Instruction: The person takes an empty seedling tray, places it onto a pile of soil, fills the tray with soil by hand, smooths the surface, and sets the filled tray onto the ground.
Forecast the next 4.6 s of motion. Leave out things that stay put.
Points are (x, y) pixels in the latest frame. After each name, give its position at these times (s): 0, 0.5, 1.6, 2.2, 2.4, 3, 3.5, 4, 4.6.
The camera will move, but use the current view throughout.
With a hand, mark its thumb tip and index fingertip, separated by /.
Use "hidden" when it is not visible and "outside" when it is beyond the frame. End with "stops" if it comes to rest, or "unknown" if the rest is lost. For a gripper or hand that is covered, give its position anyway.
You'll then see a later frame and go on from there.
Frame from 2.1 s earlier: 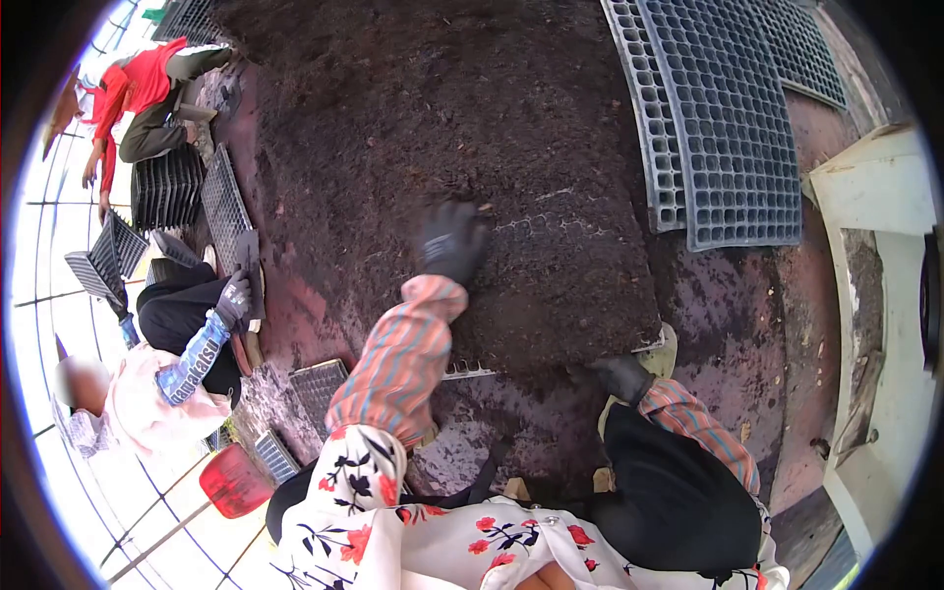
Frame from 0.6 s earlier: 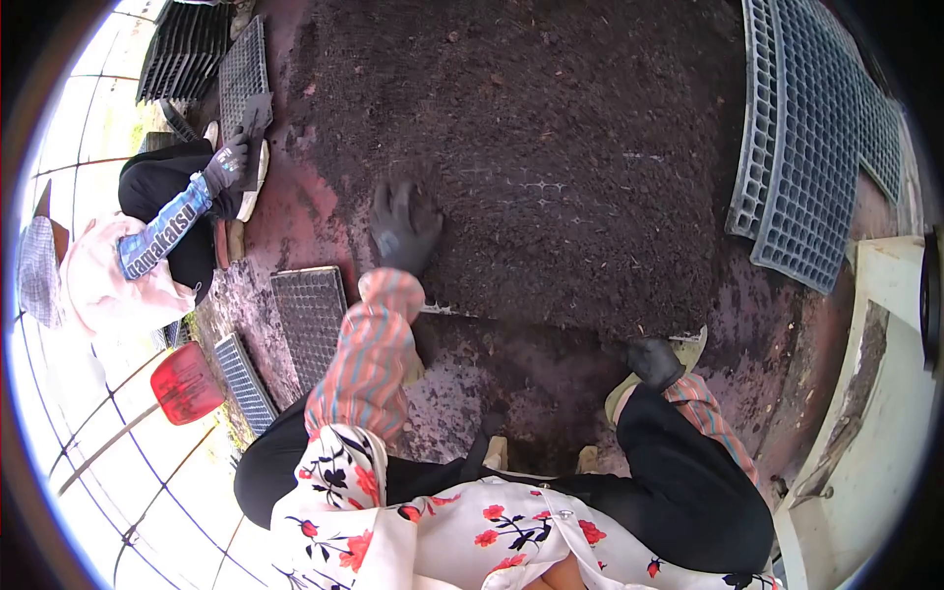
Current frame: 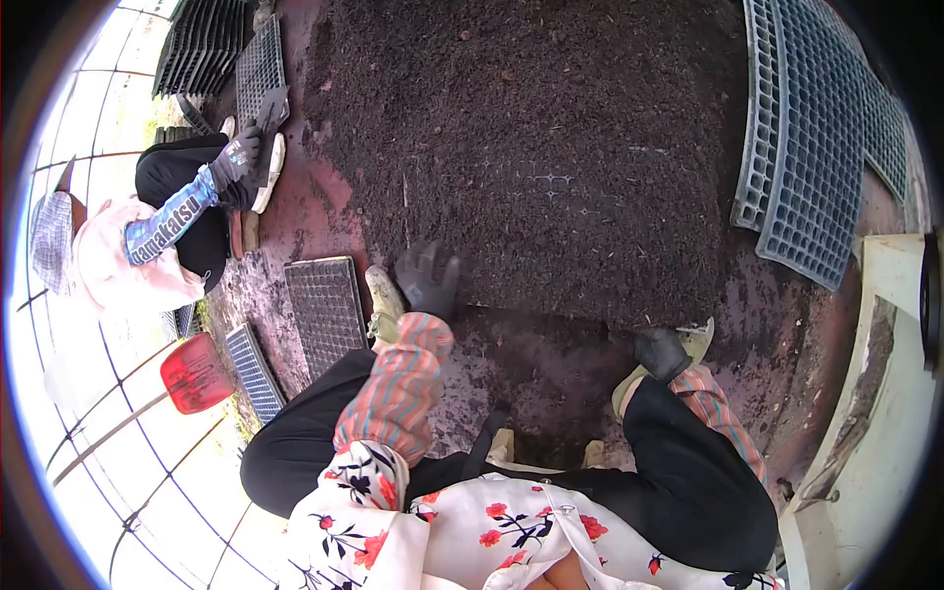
left hand: (461, 264)/(443, 242) (470, 215)/(446, 192) (431, 154)/(397, 145) (417, 146)/(385, 135) (458, 139)/(414, 118) (702, 239)/(707, 171) (704, 266)/(721, 235) (588, 355)/(605, 341) (681, 326)/(703, 300)
right hand: (635, 329)/(623, 315) (632, 344)/(627, 332) (666, 318)/(647, 305) (643, 306)/(627, 305) (642, 320)/(633, 316) (741, 301)/(744, 289) (729, 304)/(730, 291) (710, 303)/(706, 287) (729, 299)/(711, 288)

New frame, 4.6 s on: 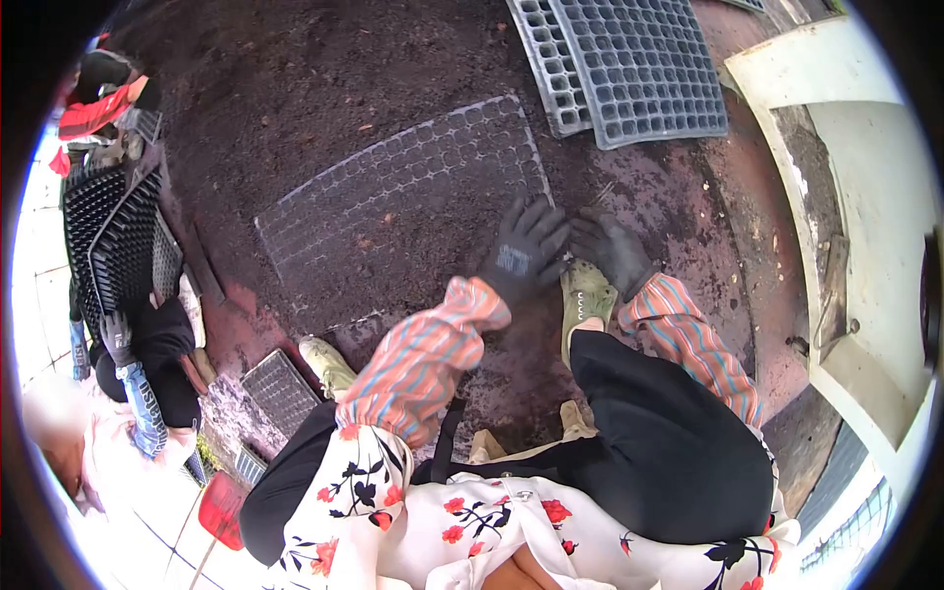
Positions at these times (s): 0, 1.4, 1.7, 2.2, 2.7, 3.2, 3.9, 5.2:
left hand: (559, 262)/(566, 225) (322, 232)/(278, 229) (485, 208)/(444, 163) (550, 217)/(546, 162) (298, 219)/(271, 210) (425, 185)/(418, 147) (324, 181)/(323, 173) (564, 320)/(574, 297)
right hand: (597, 208)/(578, 208) (560, 247)/(558, 239) (561, 246)/(557, 236) (564, 252)/(559, 238) (565, 251)/(559, 238) (561, 266)/(556, 244) (568, 258)/(560, 246) (587, 240)/(569, 237)

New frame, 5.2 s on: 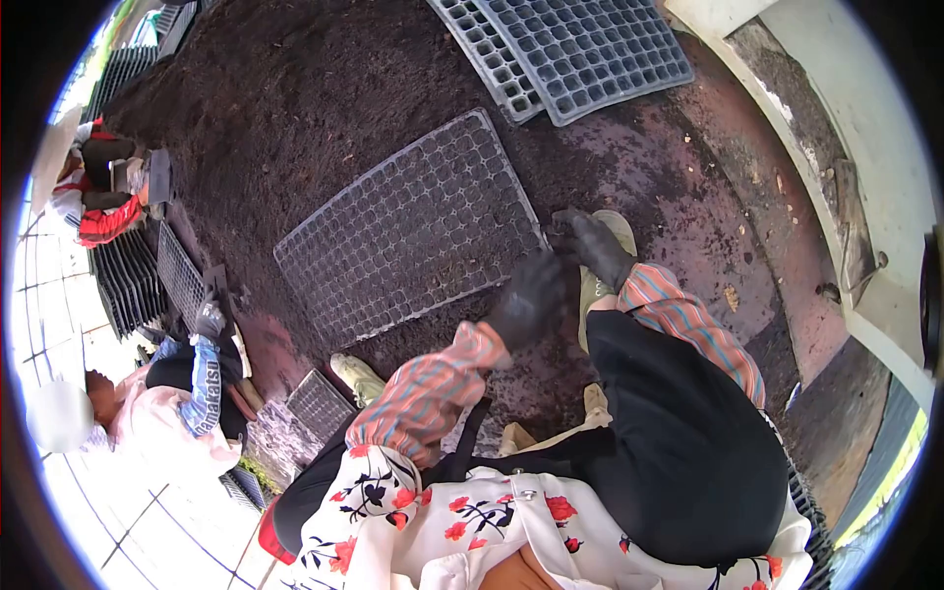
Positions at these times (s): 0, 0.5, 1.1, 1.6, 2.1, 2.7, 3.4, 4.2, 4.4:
left hand: (559, 301)/(563, 276) (484, 175)/(465, 121) (528, 363)/(528, 315) (396, 295)/(352, 289) (311, 341)/(299, 349) (385, 188)/(367, 162) (280, 269)/(277, 263) (389, 333)/(391, 329) (454, 318)/(458, 313)
right hand: (568, 218)/(552, 219) (561, 229)/(551, 220) (558, 223)/(546, 221) (547, 234)/(544, 226) (548, 235)/(543, 227) (536, 226)/(535, 216) (545, 228)/(543, 221) (552, 215)/(545, 211) (557, 213)/(546, 208)

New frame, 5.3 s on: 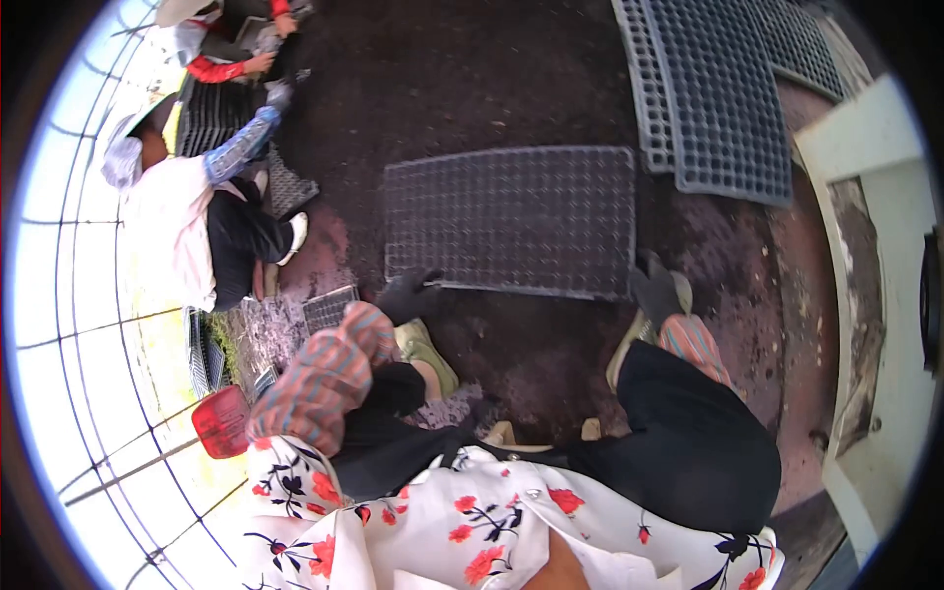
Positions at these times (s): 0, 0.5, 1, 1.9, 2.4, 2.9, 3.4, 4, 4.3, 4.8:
black plastic seedling tray: (512, 221) (516, 226) (510, 228) (379, 325) (370, 374) (378, 376) (395, 379) (375, 380) stops
left hand: (437, 292)/(438, 273) (384, 231)/(384, 231) (377, 231)/(384, 237) (332, 431)/(343, 422) (344, 463)/(355, 456) (349, 466)/(361, 461) (354, 472)/(367, 469) (348, 465)/(359, 466) (331, 423)/(320, 430) (372, 257)/(349, 267)
right hand: (635, 267)/(639, 251) (631, 242)/(635, 233) (620, 237)/(619, 225) (322, 250)/(329, 243) (309, 303)/(313, 298) (319, 297)/(325, 295) (324, 278)/(326, 276) (345, 289)/(350, 287) (358, 279)/(369, 276) (582, 215)/(589, 210)

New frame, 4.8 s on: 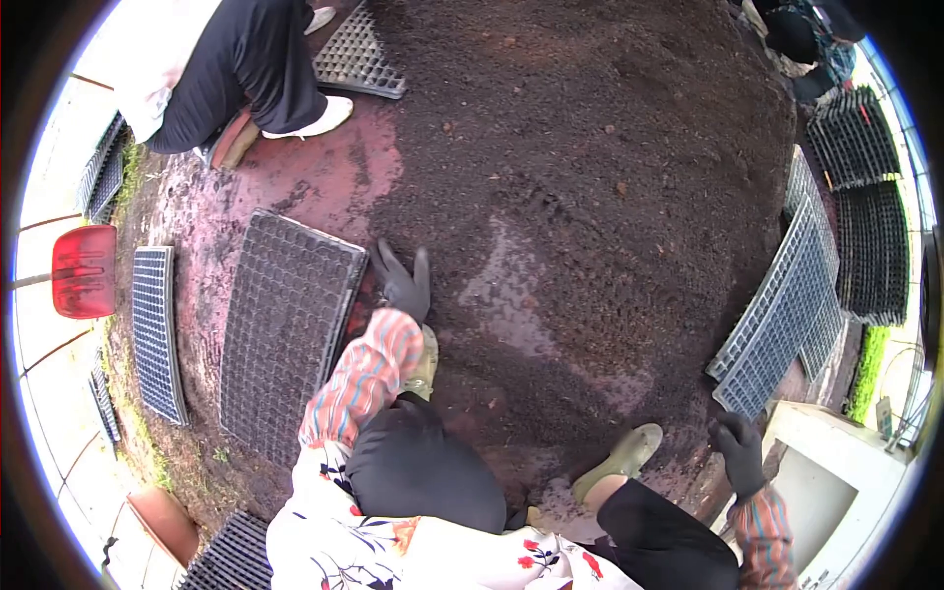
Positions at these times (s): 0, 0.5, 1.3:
left hand: (431, 255)/(385, 238) (463, 198)/(478, 174) (409, 165)/(391, 166)
right hand: (714, 431)/(712, 423) (718, 417)/(710, 407) (701, 437)/(693, 430)

